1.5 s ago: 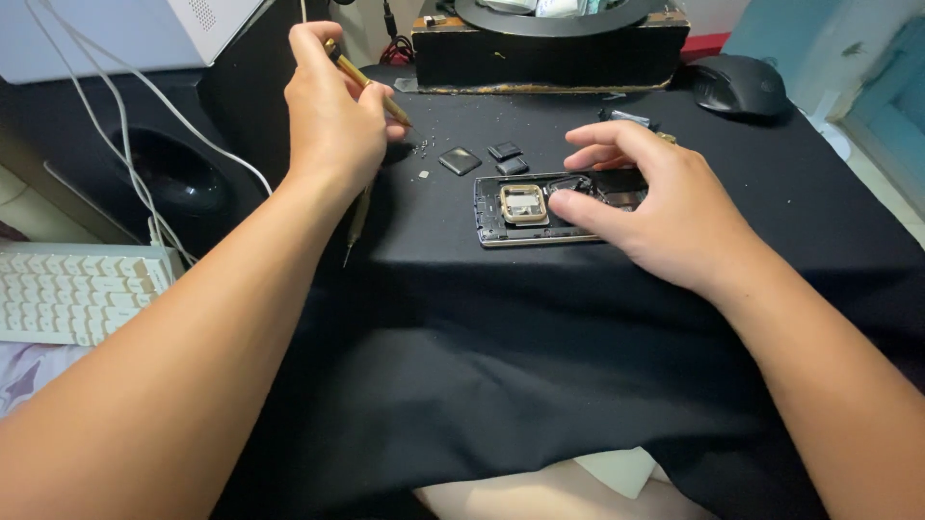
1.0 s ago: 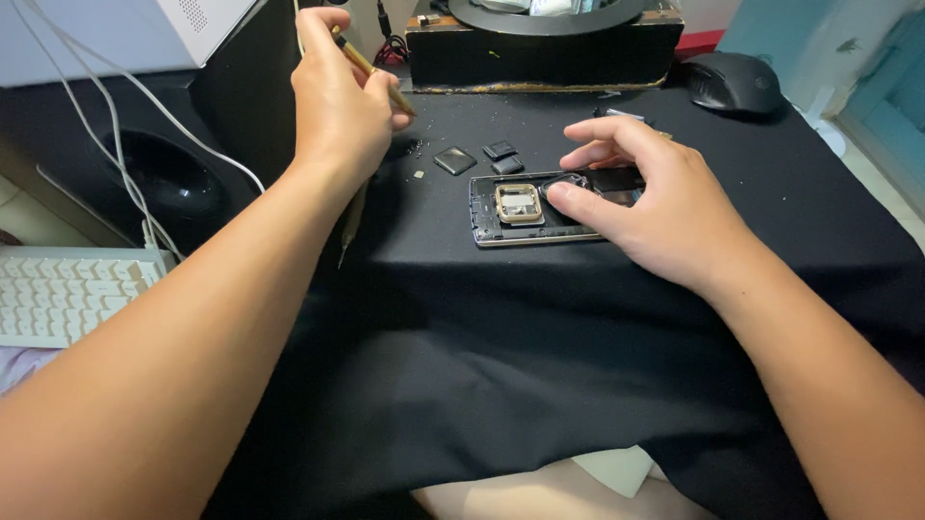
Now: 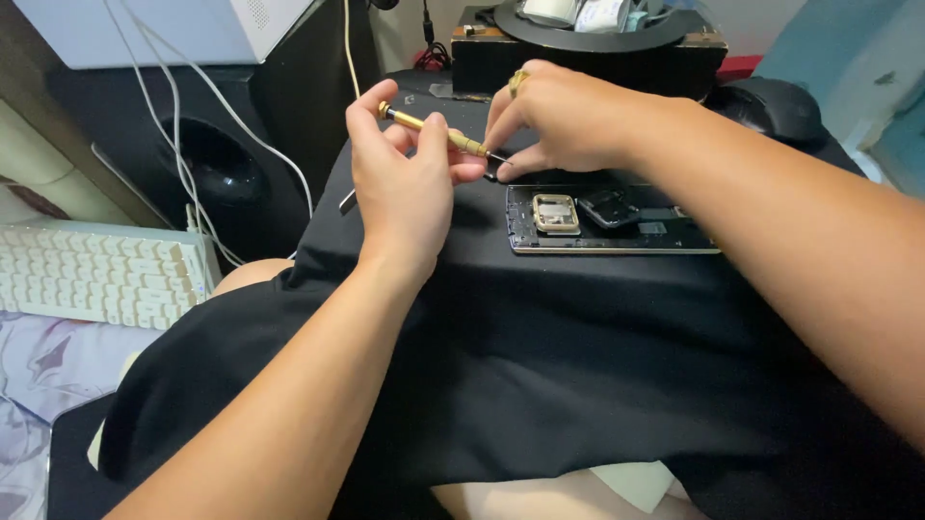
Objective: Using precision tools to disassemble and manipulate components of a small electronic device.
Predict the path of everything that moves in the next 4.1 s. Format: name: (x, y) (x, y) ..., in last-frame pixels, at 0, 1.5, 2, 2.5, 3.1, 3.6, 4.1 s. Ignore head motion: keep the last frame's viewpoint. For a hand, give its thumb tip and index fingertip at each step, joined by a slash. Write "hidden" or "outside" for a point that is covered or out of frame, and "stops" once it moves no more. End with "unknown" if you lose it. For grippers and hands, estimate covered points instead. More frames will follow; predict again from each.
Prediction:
brass precision screwdriver: (438, 133) (452, 139) (454, 138) (477, 142) (463, 132) (442, 129) (515, 134)
small square screen module with gold-edged back: (493, 169) (610, 153) (581, 203) stops
left hand: (433, 117)/(400, 89) (450, 126)/(420, 90) (449, 128)/(420, 91) (476, 128)/(435, 99) (467, 121)/(425, 81) (440, 116)/(396, 90) (518, 120)/(474, 82)
right hand: (504, 183)/(489, 163) (622, 144)/(607, 132) (576, 189)/(567, 175) (571, 191)/(579, 159) (613, 174)/(624, 150) (626, 160)/(617, 159) (585, 184)/(595, 169)

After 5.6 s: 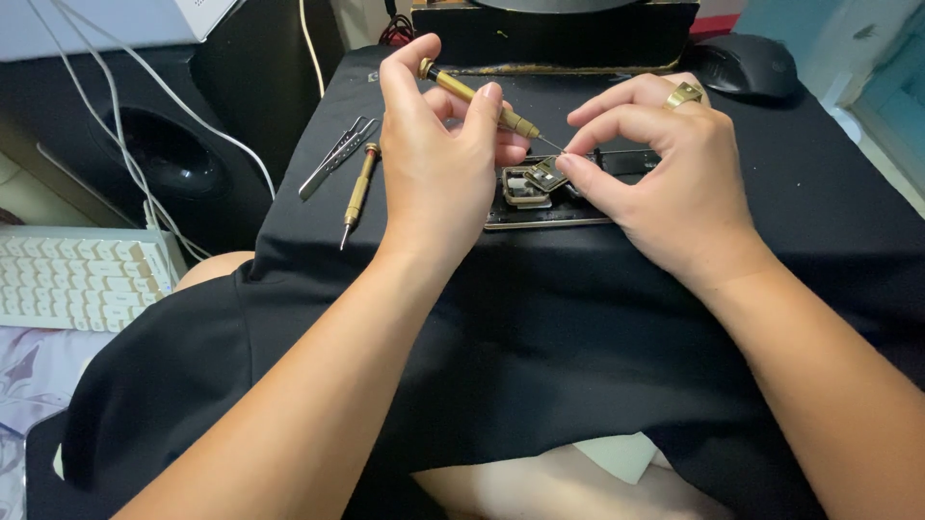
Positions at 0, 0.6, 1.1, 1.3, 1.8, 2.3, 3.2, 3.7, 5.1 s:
brass precision screwdriver: (486, 105) (431, 64) (434, 81) (439, 82) (479, 75) (481, 75) (422, 78) (376, 56) (532, 99)
glossy black rounded square cover: hidden hidden hidden hidden hidden hidden (583, 102) (565, 134) (565, 134)
left hand: (489, 88)/(444, 46) (446, 52)/(404, 23) (441, 79)/(417, 6) (446, 80)/(425, 11) (473, 80)/(489, 0) (468, 72)/outside (430, 61)/outside (387, 35)/(357, 7) (524, 91)/(501, 60)
right hand: (560, 157)/(573, 166) (554, 196)/(579, 114) (578, 225)/(588, 119) (577, 224)/(586, 122) (579, 223)/(579, 133) (579, 222)/(577, 144) (592, 97)/(589, 101) (600, 87)/(579, 91) (604, 149)/(596, 131)

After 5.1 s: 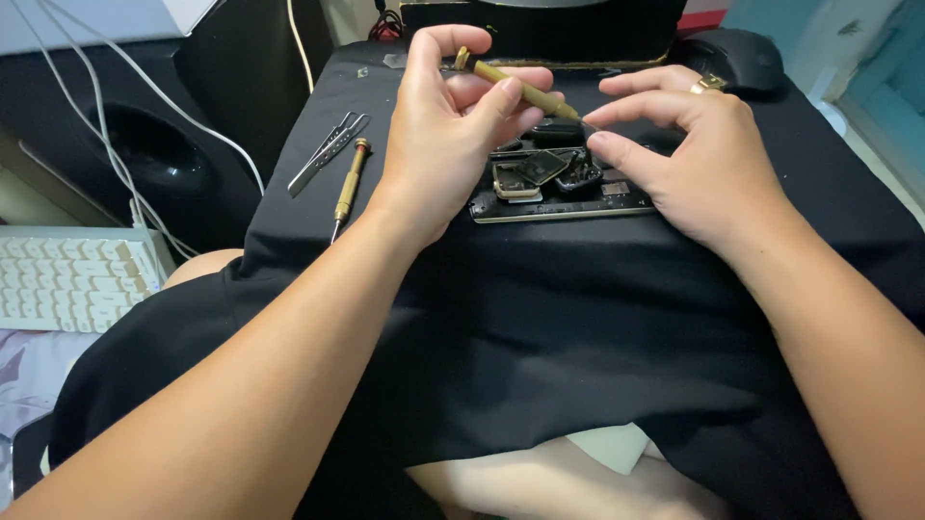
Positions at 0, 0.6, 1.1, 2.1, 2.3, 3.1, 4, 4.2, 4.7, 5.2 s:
brass precision screwdriver: (523, 91) (523, 93) (443, 71) (443, 90) (444, 91) (464, 99) (467, 95) (462, 94) (352, 56) (363, 68)
left hand: (515, 83)/(492, 52) (514, 84)/(491, 53) (445, 58)/(403, 12) (457, 86)/(428, 7) (462, 87)/(431, 7) (459, 111)/(458, 11) (458, 110)/(468, 6) (473, 116)/(467, 13) (368, 54)/outside (370, 71)/(341, 3)
right hand: (595, 142)/(587, 124) (594, 144)/(597, 144) (619, 121)/(600, 112) (633, 159)/(602, 121) (631, 155)/(600, 121) (635, 158)/(602, 125) (637, 157)/(599, 127) stops

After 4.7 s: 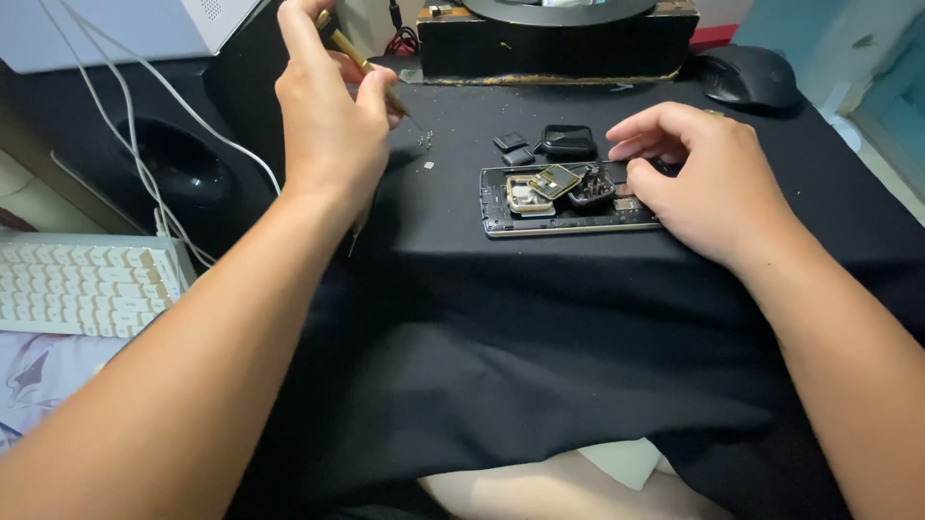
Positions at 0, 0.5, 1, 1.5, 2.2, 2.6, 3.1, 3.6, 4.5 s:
brass precision screwdriver: (370, 74) (380, 84) (375, 84) (429, 127) (441, 136) (443, 136) (442, 136) (501, 108) (500, 103)
left hand: (385, 72)/(340, 13) (387, 87)/(361, 23) (383, 83)/(351, 23) (441, 119)/(398, 79) (450, 127)/(408, 84) (453, 130)/(412, 83) (451, 130)/(412, 81) (508, 120)/(530, 31) (489, 104)/(526, 20)
right hand: (648, 170)/(610, 144) (649, 167)/(608, 146) (648, 169)/(610, 146) (599, 167)/(594, 144) (573, 230)/(576, 146) stops

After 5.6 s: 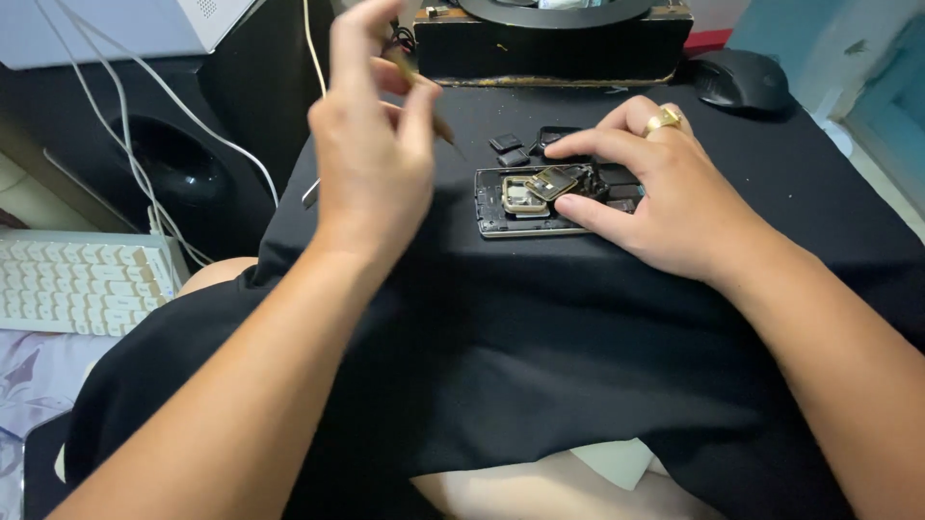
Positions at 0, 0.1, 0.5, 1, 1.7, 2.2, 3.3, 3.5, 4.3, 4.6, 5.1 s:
brass precision screwdriver: (423, 98) (387, 89) (377, 92) (392, 105) (416, 162) (415, 163) (518, 123) (514, 122) (424, 110) (436, 127) (455, 128)
left hand: (426, 87)/(403, 8) (391, 83)/(357, 13) (384, 82)/(355, 24) (388, 99)/(352, 46) (406, 151)/(372, 111) (404, 151)/(373, 110) (520, 105)/(483, 63) (517, 104)/(479, 61) (439, 96)/(389, 31) (455, 114)/(411, 47) (472, 119)/(442, 45)
right hand: (563, 205)/(550, 155) (565, 208)/(550, 167) (567, 208)/(550, 172) (571, 201)/(571, 145) (566, 238)/(569, 140) (568, 237)/(569, 143) (589, 181)/(596, 179) (589, 181)/(595, 181) (570, 225)/(574, 138) (570, 240)/(571, 137) (568, 238)/(569, 141)

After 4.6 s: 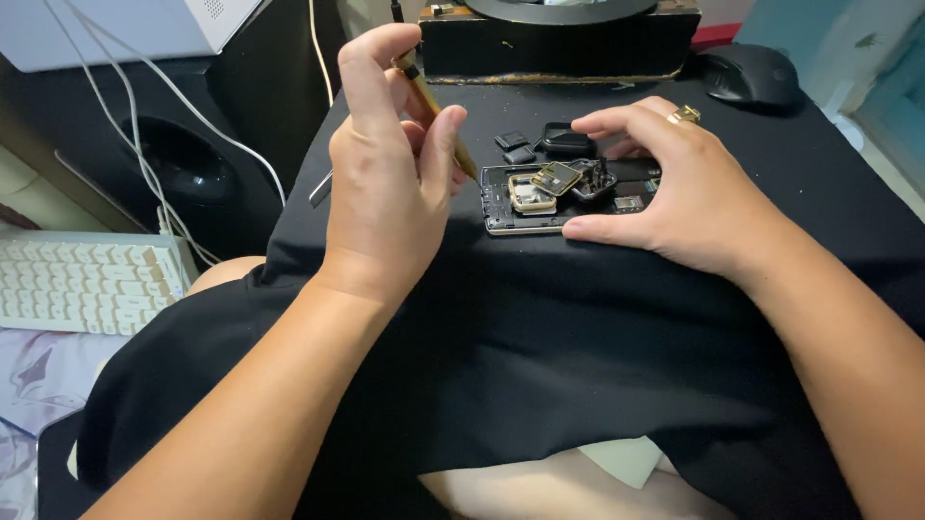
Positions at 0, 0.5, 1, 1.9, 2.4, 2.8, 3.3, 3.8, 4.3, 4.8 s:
brass precision screwdriver: (441, 124) (460, 125) (484, 124) (486, 118) (485, 119) (383, 87) (373, 89) (379, 87) (392, 114) (426, 166)
left hand: (459, 111)/(415, 43) (476, 117)/(446, 41) (497, 125)/(490, 42) (491, 116)/(498, 38) (499, 139)/(499, 39) (395, 80)/(354, 13) (378, 79)/(346, 19) (384, 78)/(356, 23) (387, 99)/(347, 61) (422, 156)/(385, 107)

